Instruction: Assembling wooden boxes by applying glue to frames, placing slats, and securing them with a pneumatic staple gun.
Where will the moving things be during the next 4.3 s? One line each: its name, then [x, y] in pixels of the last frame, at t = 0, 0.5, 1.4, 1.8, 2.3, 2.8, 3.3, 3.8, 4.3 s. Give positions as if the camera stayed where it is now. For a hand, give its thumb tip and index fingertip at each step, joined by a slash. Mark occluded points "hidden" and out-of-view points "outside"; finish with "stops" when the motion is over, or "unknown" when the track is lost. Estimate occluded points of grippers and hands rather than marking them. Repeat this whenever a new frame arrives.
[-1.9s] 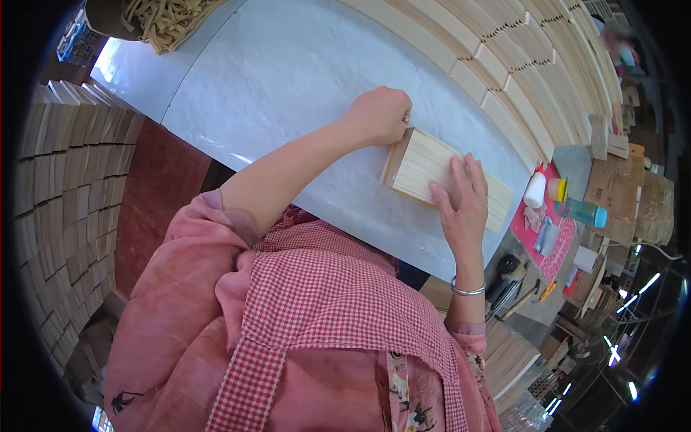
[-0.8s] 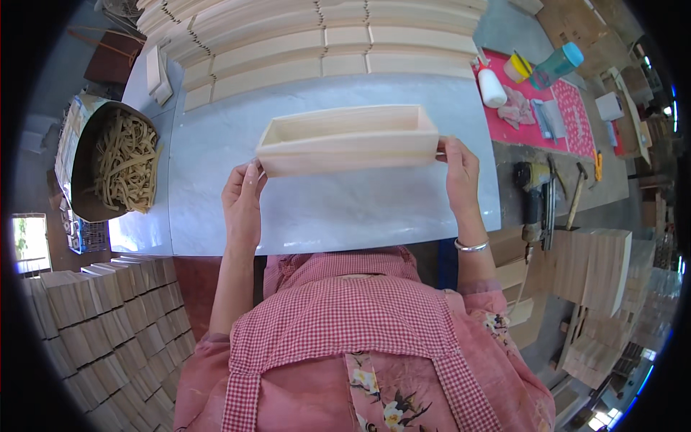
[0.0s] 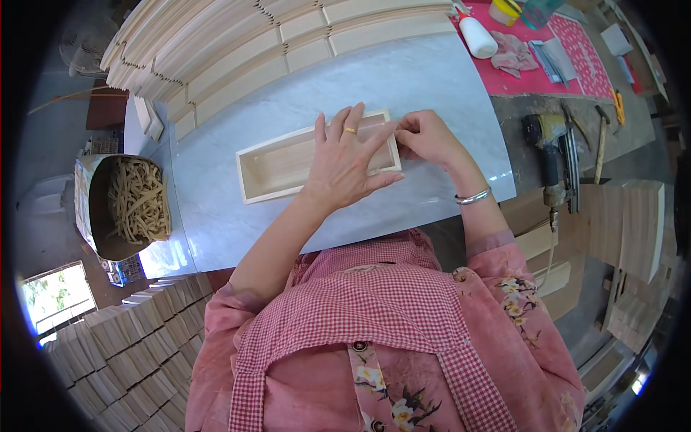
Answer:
wooden box with bottom: [308, 160] [306, 160] [310, 160] [302, 157] [235, 210] [106, 370] hidden hidden hidden
left hand: [398, 174]/[393, 122] [397, 176]/[391, 127] [406, 174]/[396, 120] [395, 173]/[381, 133] [291, 233]/[278, 225] [182, 382]/[171, 389] unknown
right hand: [399, 134]/[398, 142] [396, 119]/[394, 124] [408, 127]/[403, 129] [399, 111]/[395, 97] [302, 211]/[304, 205] [312, 188]/[312, 187] [319, 171]/[322, 166] [319, 182]/[322, 178] [387, 69]/[381, 49]

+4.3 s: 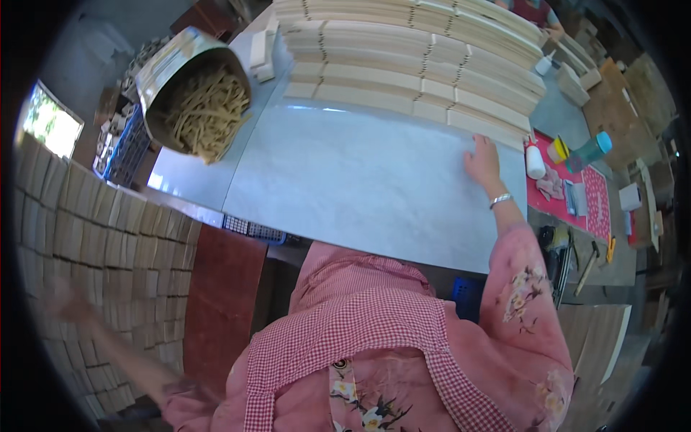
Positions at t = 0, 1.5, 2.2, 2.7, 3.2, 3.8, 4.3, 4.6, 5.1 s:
folding wooden frame: [405, 104] [396, 131] [372, 149] [361, 170] [363, 170] [363, 169] [362, 169] [359, 168] [334, 185]
left hand: [60, 259]/[47, 261] [296, 168]/[293, 160] [289, 178]/[296, 163] [312, 159]/[306, 153] [311, 157]/[310, 155] [317, 203]/[308, 150] [320, 202]/[310, 152] [324, 203]/[311, 153] [326, 205]/[315, 155]
right hand: [465, 153]/[469, 137] [460, 174]/[457, 162] [414, 199]/[417, 189] [375, 201]/[385, 195] [373, 191]/[384, 186] [376, 192]/[385, 185] [332, 201]/[310, 192] [331, 203]/[312, 196] [239, 145]/[234, 143]

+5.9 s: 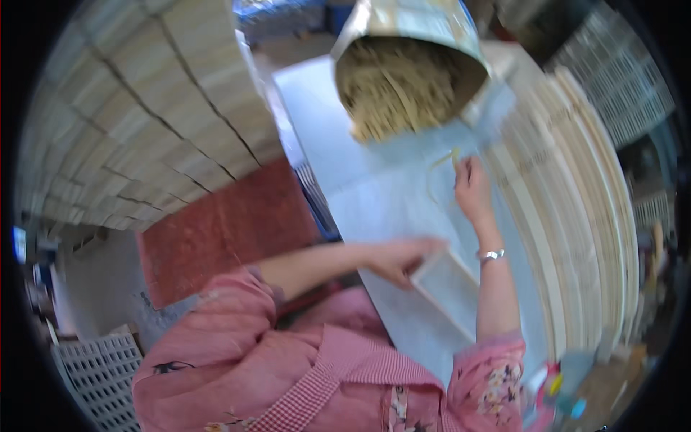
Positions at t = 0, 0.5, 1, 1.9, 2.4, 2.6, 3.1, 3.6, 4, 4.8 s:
folding wooden frame: [448, 289] [448, 291] [465, 291] [459, 289] [453, 283] [453, 284] [457, 290] [475, 327] [466, 324] [471, 320]
tan rubber band: [441, 164] [431, 232] [442, 262] hidden hidden hidden hidden hidden hidden hidden
white glue bottle with red nozzle: [535, 378] [535, 378] [535, 378] [535, 378] [535, 378] [535, 378] [535, 378] [535, 378] [535, 378] [530, 392]
left hand: [412, 283]/[447, 240] [404, 281]/[442, 230] [408, 274]/[442, 231] [400, 274]/[433, 229] [398, 272]/[405, 249] [406, 270]/[404, 261] [405, 272]/[411, 255] [427, 287]/[434, 281] [420, 287]/[421, 284] [432, 287]/[440, 269]
right hand: [456, 167]/[456, 170] [443, 242]/[448, 245] [399, 301]/[404, 299] [494, 315]/[508, 301] [488, 303]/[503, 291] [487, 303]/[504, 291] [506, 311]/[517, 306] [493, 372]/[488, 370] [478, 371]/[481, 368] [526, 393]/[531, 395]

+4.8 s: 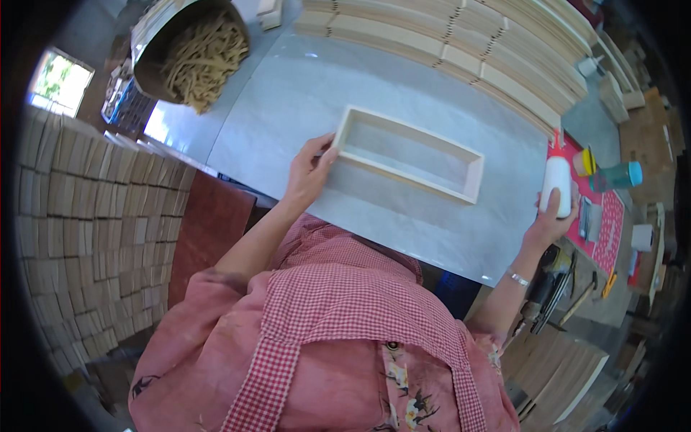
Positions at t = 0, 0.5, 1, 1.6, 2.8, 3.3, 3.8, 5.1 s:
folding wooden frame: [408, 154] [416, 139] [416, 139] [409, 162] [411, 155] stops
white glue bottle with red nozzle: [556, 184] [406, 173] [394, 166] [401, 128] [511, 191] [517, 214] [474, 224] [496, 242]
right hand: [554, 188]/[565, 188] [408, 183]/[435, 160] [393, 176]/[421, 151] [398, 135]/[425, 117] [508, 194]/[533, 190] [514, 217]/[538, 214] [470, 230]/[495, 221] [494, 245]/[519, 240]

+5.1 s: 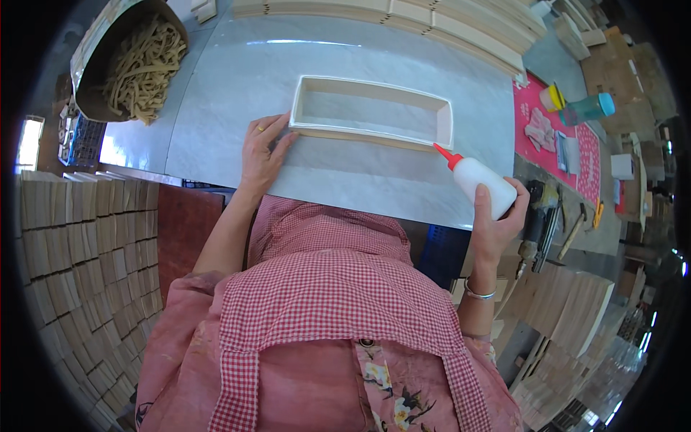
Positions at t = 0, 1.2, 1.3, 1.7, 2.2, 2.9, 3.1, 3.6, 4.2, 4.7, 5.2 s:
folding wooden frame: [371, 113] [327, 110] [323, 106] [322, 78] [320, 70] [330, 73] [397, 90] stops
white glue bottle with red nozzle: [482, 185] [527, 110] stops
wide wooden slat: hidden hidden hidden [495, 332] [477, 328] [486, 335] [532, 341] [446, 175] [407, 146] [393, 155] [366, 130]
narrow wooden strip: hidden hidden hidden hidden hidden hidden hidden hidden [471, 355] [556, 280] [569, 169]
left hand: [293, 136]/[292, 114] [265, 134]/[263, 119] [259, 129]/[256, 116] [258, 113]/[254, 102] [261, 109]/[255, 96] [259, 114]/[250, 92] [292, 123]/[288, 86] [468, 173]/[460, 146] [424, 137]/[425, 119] [397, 140]/[411, 129] [312, 129]/[318, 107]
right hand: [480, 189]/[505, 179] [526, 129]/[529, 120] [530, 134]/[533, 125] [495, 325]/[494, 328] [456, 315]/[450, 330] [471, 328]/[464, 344] [499, 326]/[501, 345] [490, 320]/[492, 319] [449, 348]/[448, 351] [501, 262]/[486, 261] [472, 158]/[462, 155]

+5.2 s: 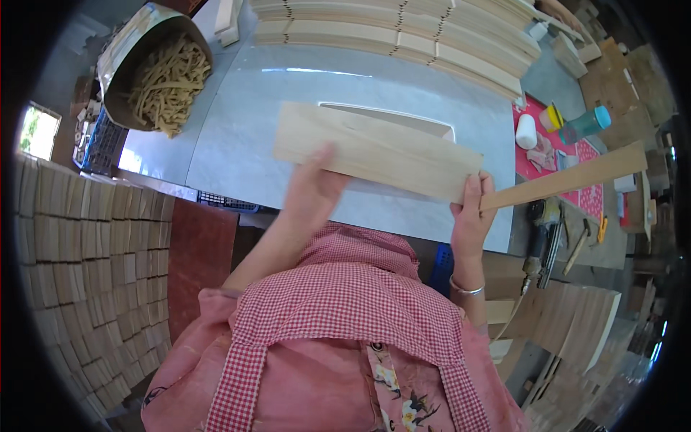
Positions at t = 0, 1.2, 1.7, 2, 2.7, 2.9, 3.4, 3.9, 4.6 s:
folding wooden frame: [399, 119] [381, 160] stops
wide wooden slat: [378, 152] [383, 140] stops
narrow wooden strip: [564, 181] [510, 103] [439, 120] [420, 128] [386, 97] [380, 101] [387, 111] [388, 111] [385, 116]
left hand: [330, 149]/[336, 131] [318, 154]/[308, 135] [310, 153]/[304, 145] [310, 152]/[304, 146] [318, 91]/[321, 73] [318, 96]/[324, 87] [321, 103]/[324, 97] [323, 103]/[326, 96] [320, 102]/[320, 102]
right hand: [473, 178]/[465, 175] [470, 159]/[470, 151] [457, 179]/[460, 175] [460, 179]/[461, 175] [456, 129]/[458, 129] [446, 119]/[445, 115] [452, 126]/[453, 124] [452, 126]/[454, 126] [452, 129]/[454, 131]

